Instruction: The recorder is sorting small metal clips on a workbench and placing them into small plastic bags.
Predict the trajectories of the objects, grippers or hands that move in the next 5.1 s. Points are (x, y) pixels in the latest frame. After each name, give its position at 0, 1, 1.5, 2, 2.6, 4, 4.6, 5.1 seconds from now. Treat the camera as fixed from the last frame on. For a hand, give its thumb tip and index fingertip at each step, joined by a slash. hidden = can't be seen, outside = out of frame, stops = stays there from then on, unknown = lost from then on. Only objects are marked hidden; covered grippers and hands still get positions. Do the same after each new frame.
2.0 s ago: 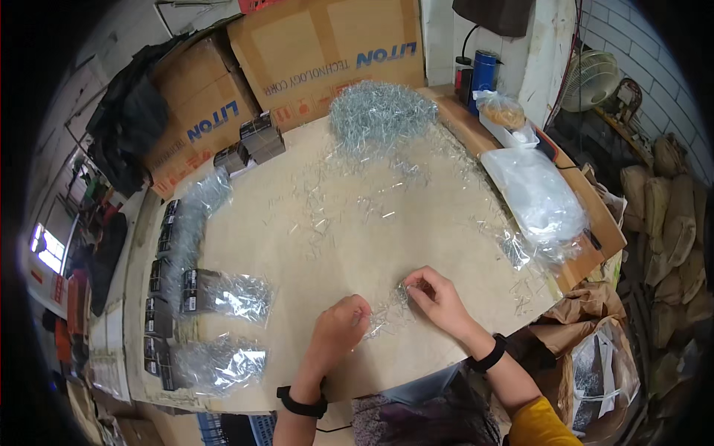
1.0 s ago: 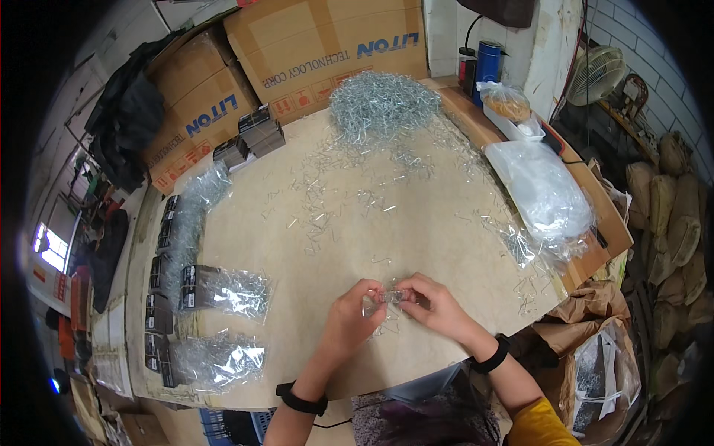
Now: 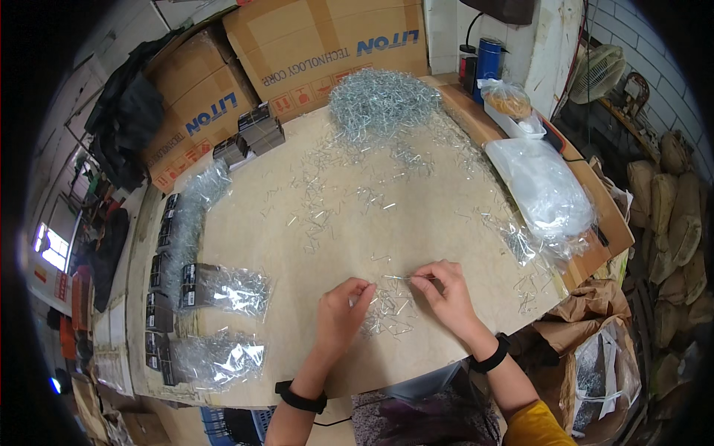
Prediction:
small bunch of metal clips: (390, 299) (387, 303) (400, 299) (400, 298) (403, 300) (403, 300) stops
left hand: (372, 290)/(366, 287) (375, 349)/(378, 335) (375, 364)/(372, 348) (380, 357)/(376, 347) (361, 351)/(356, 346) (394, 378)/(385, 362) (411, 398)/(407, 394) (426, 419)/(422, 420)
right hand: (417, 281)/(417, 277) (410, 316)/(394, 315) (428, 340)/(406, 327) (411, 355)/(394, 344) (417, 351)/(406, 334) (419, 362)/(412, 341) (438, 401)/(439, 392) (444, 406)/(450, 409)

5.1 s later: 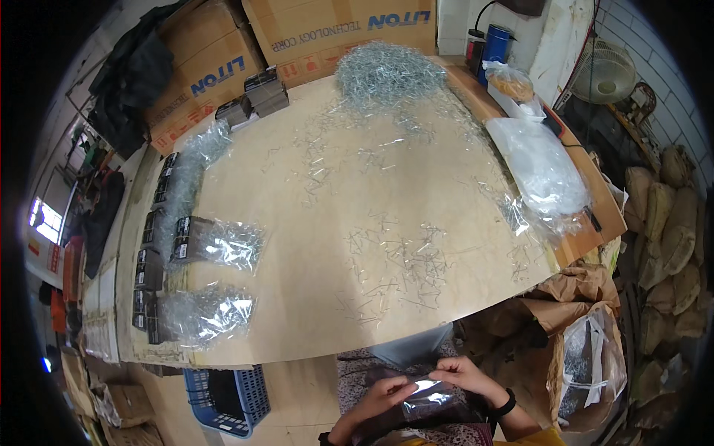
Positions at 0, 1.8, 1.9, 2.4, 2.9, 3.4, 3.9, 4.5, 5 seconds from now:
left hand: (412, 389)/(408, 391) (412, 380)/(411, 376) stops
right hand: (431, 376)/(437, 381) (399, 358)/(399, 318) (406, 364)/(402, 329) (395, 350)/(392, 321) (408, 351)/(402, 322) (443, 335)/(421, 321) (445, 338)/(426, 322) (410, 372)/(404, 354) (377, 336)/(373, 312)

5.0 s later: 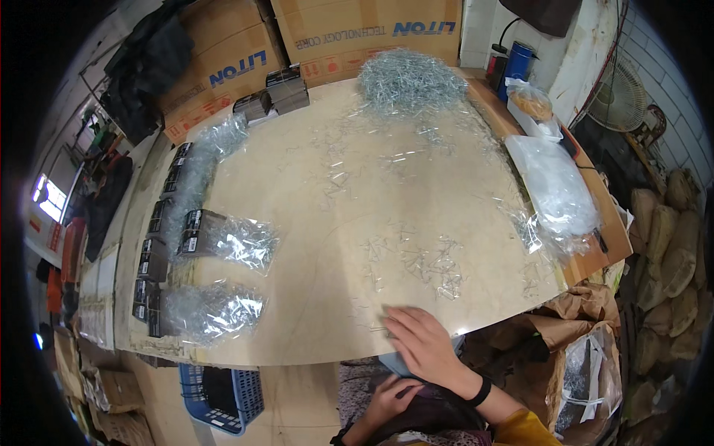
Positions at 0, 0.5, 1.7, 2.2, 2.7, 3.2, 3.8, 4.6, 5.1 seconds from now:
right hand: (390, 344)/(389, 320) (415, 382)/(407, 368) (417, 342)/(397, 323) (441, 325)/(436, 303) (452, 343)/(433, 323) (470, 324)/(458, 296) (422, 361)/(416, 337) (414, 315)/(420, 287) (413, 319)/(394, 300)

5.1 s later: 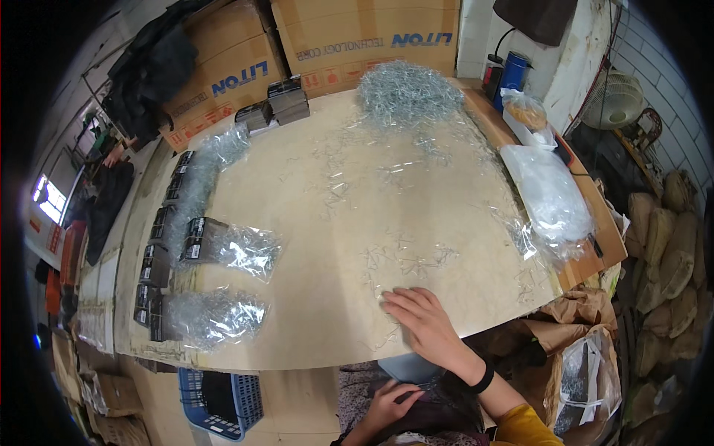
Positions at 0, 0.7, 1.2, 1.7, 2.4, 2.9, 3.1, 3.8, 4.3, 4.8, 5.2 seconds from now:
right hand: (410, 324)/(392, 306) (363, 327)/(360, 295) (424, 364)/(415, 352) (429, 333)/(414, 316) (433, 307)/(422, 288) (446, 342)/(426, 321) (424, 337)/(391, 319) (424, 277)/(413, 249) (453, 327)/(436, 302) (414, 344)/(402, 321) (416, 316)/(406, 294)

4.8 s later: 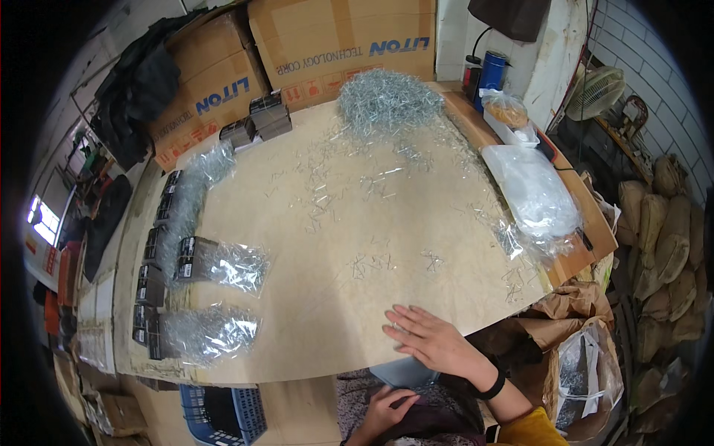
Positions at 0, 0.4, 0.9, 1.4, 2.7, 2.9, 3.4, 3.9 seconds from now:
small bunch of metal clips: (388, 268) (387, 269) (392, 269) (394, 274) (376, 288) (386, 311) (427, 393) hidden
right hand: (403, 351)/(389, 328) (402, 323)/(391, 302) (413, 336)/(405, 306) (455, 296)/(429, 279) (360, 289)/(350, 259) (375, 325)/(360, 306) (447, 377)/(436, 369) (426, 406)/(418, 393)

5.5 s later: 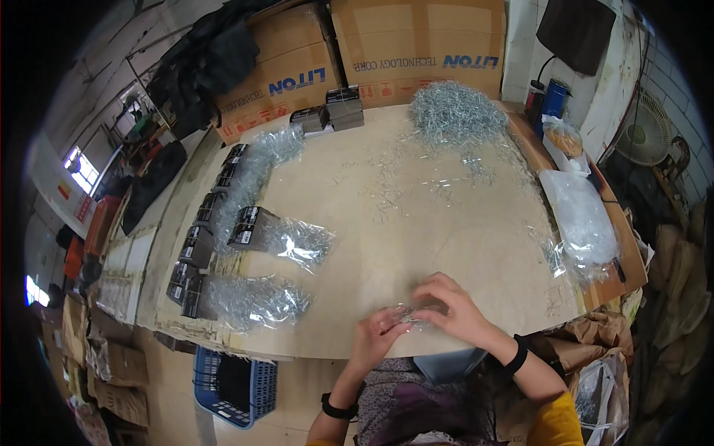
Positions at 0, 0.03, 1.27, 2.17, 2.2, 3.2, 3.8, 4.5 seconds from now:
small bunch of metal clips: (411, 318) (411, 317) (288, 301) hidden hidden hidden hidden hidden
small clear plastic bag: (411, 318) (411, 317) (283, 300) stops
small clear plastic bag: hidden hidden hidden (586, 265) (583, 264) (458, 397) (445, 393) (442, 402)
left hand: (409, 327)/(402, 305) (410, 328)/(403, 305) (334, 324)/(321, 306) (377, 339)/(378, 324) (378, 339)/(379, 325) (444, 388)/(441, 375) (431, 395)/(428, 387) (435, 397)/(437, 391)
right hand: (418, 312)/(417, 299) (417, 314)/(415, 301) (594, 267)/(600, 256) (579, 273)/(583, 273) (581, 273)/(584, 273) (461, 380)/(457, 378) (453, 390)/(458, 382) (543, 351)/(533, 326)

